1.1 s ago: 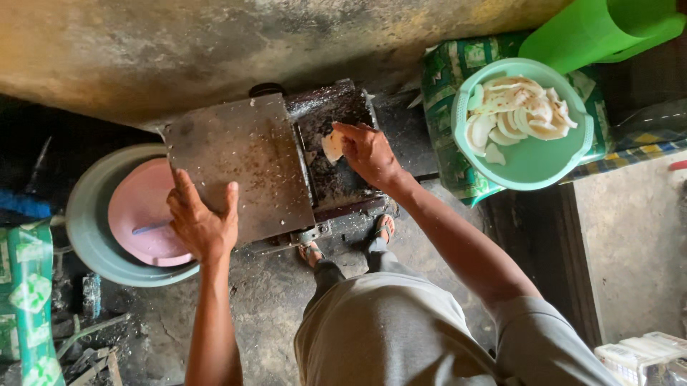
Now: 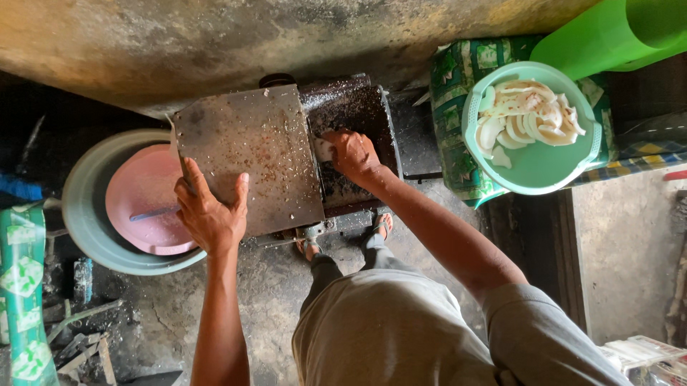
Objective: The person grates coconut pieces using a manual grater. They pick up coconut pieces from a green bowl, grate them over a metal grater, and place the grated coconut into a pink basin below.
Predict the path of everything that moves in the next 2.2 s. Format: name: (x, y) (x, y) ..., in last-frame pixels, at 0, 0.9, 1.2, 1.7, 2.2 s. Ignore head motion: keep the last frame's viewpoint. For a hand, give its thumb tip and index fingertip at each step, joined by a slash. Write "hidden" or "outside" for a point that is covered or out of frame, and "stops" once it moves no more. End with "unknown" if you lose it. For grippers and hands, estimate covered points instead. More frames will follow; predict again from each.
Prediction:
right hand: (331, 150)/(326, 140) (337, 148)/(330, 146) (333, 146)/(327, 141) (339, 147)/(331, 140) (520, 163)/(510, 150)

